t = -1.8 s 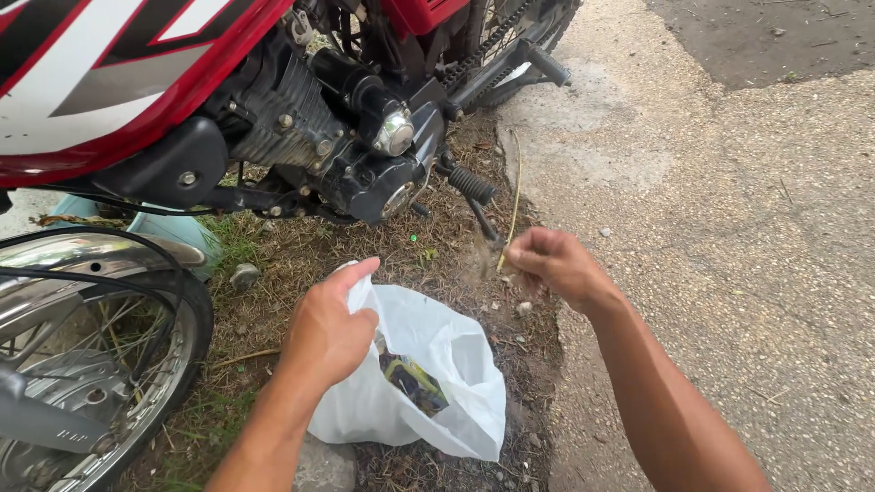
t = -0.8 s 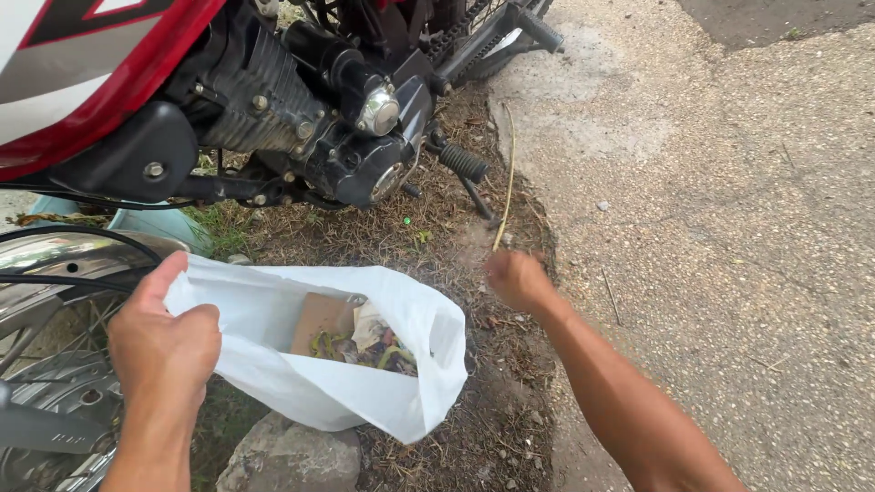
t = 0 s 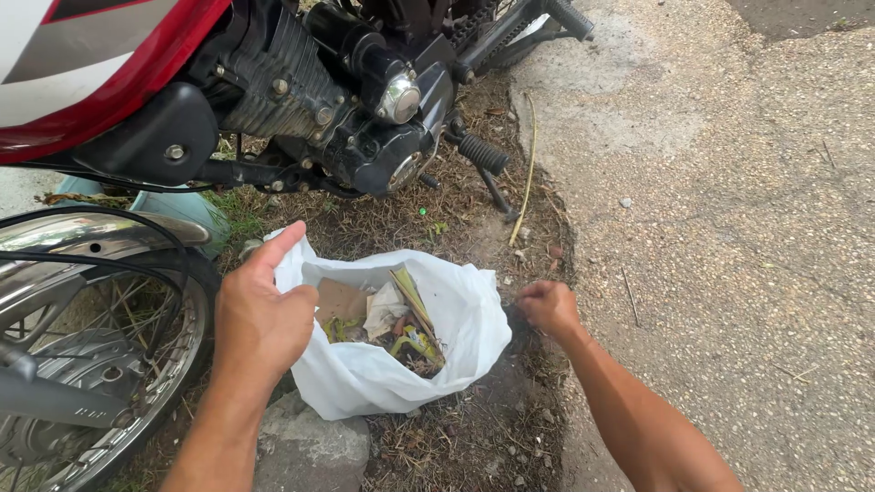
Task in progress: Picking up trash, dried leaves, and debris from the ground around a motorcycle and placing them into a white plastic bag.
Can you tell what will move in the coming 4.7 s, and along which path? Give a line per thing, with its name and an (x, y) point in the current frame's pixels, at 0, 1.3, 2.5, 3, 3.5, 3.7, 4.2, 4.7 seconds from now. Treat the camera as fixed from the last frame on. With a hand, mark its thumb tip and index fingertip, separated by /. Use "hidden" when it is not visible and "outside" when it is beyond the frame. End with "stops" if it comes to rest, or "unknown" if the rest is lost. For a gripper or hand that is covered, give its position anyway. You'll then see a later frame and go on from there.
white plastic bag: (390, 332) (418, 305) (415, 296) (386, 338) (365, 352) (368, 353) (365, 349) (375, 357)
long dry yellow stalk: (530, 171) (530, 171) (530, 171) (522, 193) (456, 140) (375, 166) (414, 214) (460, 248)
left hand: (303, 293)/(298, 225) (410, 325)/(429, 263) (412, 285)/(414, 230) (410, 287)/(415, 241) (470, 254)/(452, 247) (416, 228)/(417, 233) (400, 263)/(401, 260) (402, 292)/(414, 283)
right hand: (522, 304)/(517, 297) (516, 254)/(512, 229) (520, 252)/(523, 252) (531, 276)/(535, 262) (484, 306)/(483, 295) (494, 325)/(486, 316) (479, 275)/(476, 252) (475, 279)/(454, 222)

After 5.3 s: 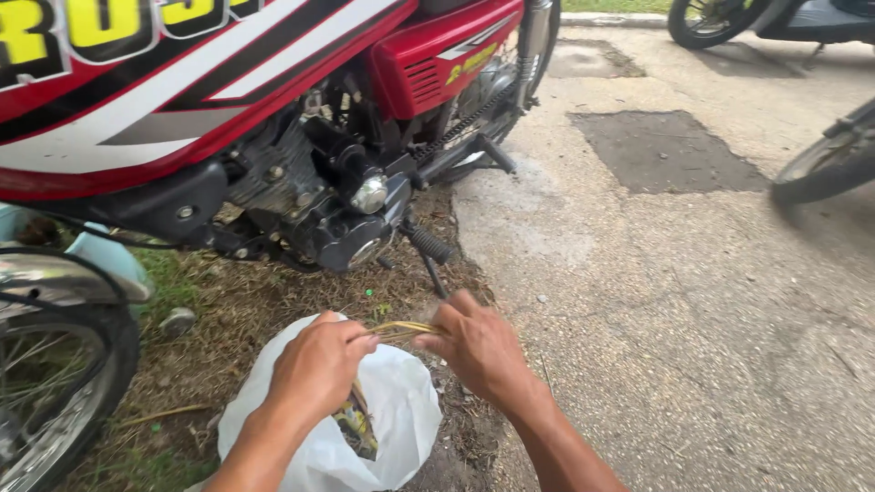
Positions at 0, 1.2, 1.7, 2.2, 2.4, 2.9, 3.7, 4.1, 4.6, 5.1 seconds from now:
white plastic bag: (335, 410) (360, 420) (371, 401) (339, 397) (286, 391) (385, 370) (397, 370) (376, 384) (379, 381) (311, 390)
long dry yellow stalk: (401, 327) (451, 280) (357, 355) (269, 380) (232, 391) (390, 383) (411, 381) (409, 387) (405, 396) (368, 404)
left hand: (375, 342)/(366, 350) (401, 348)/(398, 343) (327, 325)/(337, 296) (256, 328)/(246, 292) (200, 314)/(171, 280) (362, 320)/(355, 279) (393, 311)/(376, 274) (375, 298)/(352, 269) (414, 313)/(394, 287) (206, 307)/(171, 269)
right hand: (415, 347)/(440, 333) (438, 297)/(438, 271) (357, 366)/(355, 353) (310, 414)/(305, 380) (329, 383)/(316, 368) (531, 374)/(548, 370) (521, 325)/(526, 324) (447, 323)/(444, 313) (525, 424)/(534, 425) (434, 363)/(427, 367)

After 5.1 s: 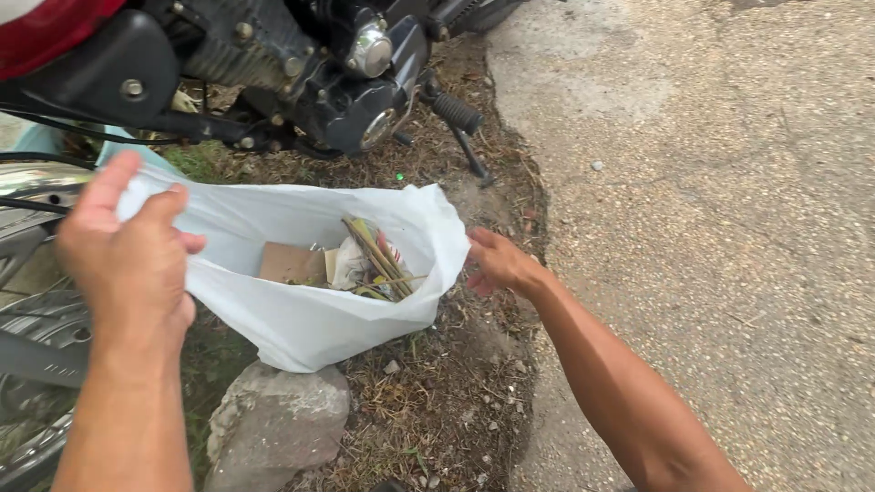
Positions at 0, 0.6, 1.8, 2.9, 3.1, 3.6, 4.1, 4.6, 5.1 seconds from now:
white plastic bag: (321, 271) (249, 267) (290, 248) (295, 239) (299, 238) (306, 235) (297, 246) (283, 253) (273, 256)
left hand: (178, 189)/(133, 150) (171, 226)/(137, 174) (299, 207)/(265, 168) (263, 213)/(229, 174) (277, 209)/(242, 167) (295, 198)/(256, 156) (254, 210)/(204, 171) (227, 212)/(179, 174) (197, 214)/(154, 180)
right hand: (463, 239)/(458, 244) (470, 290)/(476, 275) (451, 216)/(456, 222) (458, 272)/(452, 261) (465, 259)/(456, 257) (416, 172)/(413, 168) (437, 246)/(438, 220) (461, 261)/(451, 265) (419, 282)/(408, 250)

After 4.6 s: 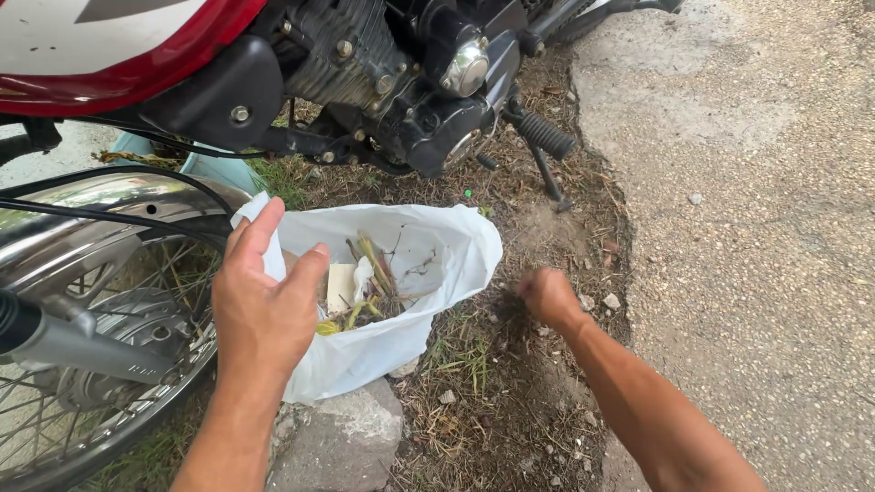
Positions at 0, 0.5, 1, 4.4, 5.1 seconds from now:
white plastic bag: (372, 294) (360, 294) (353, 290) hidden outside
left hand: (321, 248)/(275, 203) (290, 247)/(250, 207) (273, 247)/(234, 208) unknown
right hand: (533, 293)/(521, 295) (486, 311)/(477, 275) (535, 268)/(517, 270) outside outside

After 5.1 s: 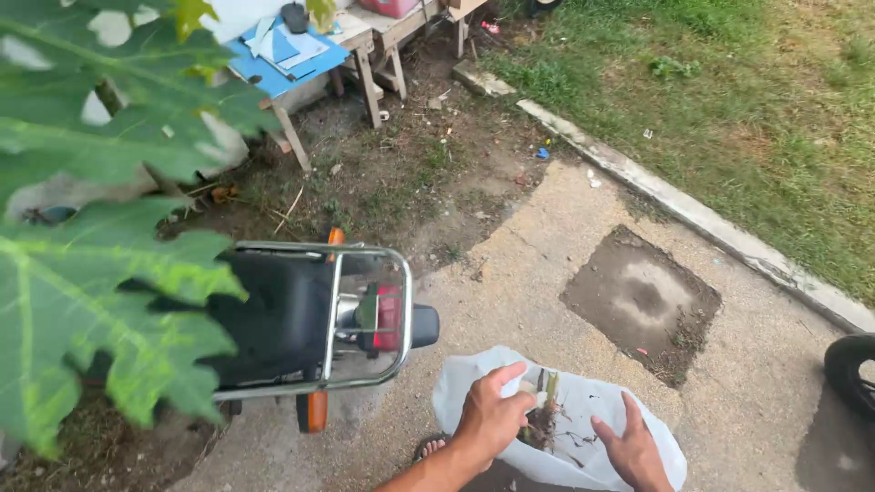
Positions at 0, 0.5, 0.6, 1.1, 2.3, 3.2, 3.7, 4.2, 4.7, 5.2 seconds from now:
white plastic bag: (558, 421) (625, 264) (635, 263) (740, 216) (652, 158) (542, 128) (498, 110) (476, 176) (477, 149) (495, 145)
left hand: (532, 395)/(525, 365) (597, 232)/(589, 219) (593, 223)/(588, 211) (703, 175)/(707, 170) (593, 128)/(594, 136) (510, 143)/(505, 146) (475, 114)/(470, 120) (459, 194)/(456, 200) (454, 134)/(450, 140) (484, 139)/(482, 140)
right hand: (594, 416)/(629, 388) (649, 286)/(674, 268) (665, 275)/(690, 259) (771, 245)/(806, 249) (682, 163)/(691, 168) (570, 123)/(570, 122) (513, 94)/(515, 100) (490, 156)/(490, 150) (493, 152)/(488, 129) (533, 132)/(532, 130)

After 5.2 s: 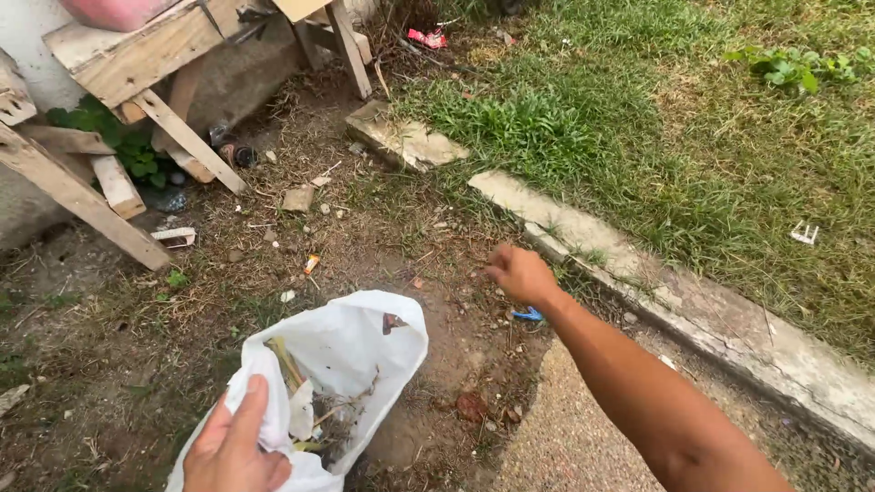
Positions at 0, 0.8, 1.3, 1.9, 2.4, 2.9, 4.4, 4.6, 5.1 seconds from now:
white plastic bag: (317, 390) (303, 418) (302, 414) (341, 360) (295, 419) (233, 464) outside outside outside
blue plastic piece: (528, 314) (418, 269) (286, 386) (307, 364) (281, 390) (208, 448) outside outside outside
small yellow scrap: (540, 271) (540, 271) (540, 271) hidden hidden (224, 437) hidden hidden hidden
small brown dried leaf: (392, 323) (383, 327) (381, 325) (397, 307) (364, 331) (300, 370) hidden hidden hidden
left hand: (254, 388)/(268, 376) (258, 372)/(274, 366) (239, 378)/(253, 374) (280, 353)/(283, 345) (208, 418)/(214, 413) (129, 458)/(145, 449) outside outside outside
right hand: (486, 279)/(487, 267) (432, 300)/(427, 290) (432, 304)/(422, 296) (550, 295)/(543, 272) (525, 287)/(511, 259) (310, 418)/(239, 429) outside outside (71, 446)/outside

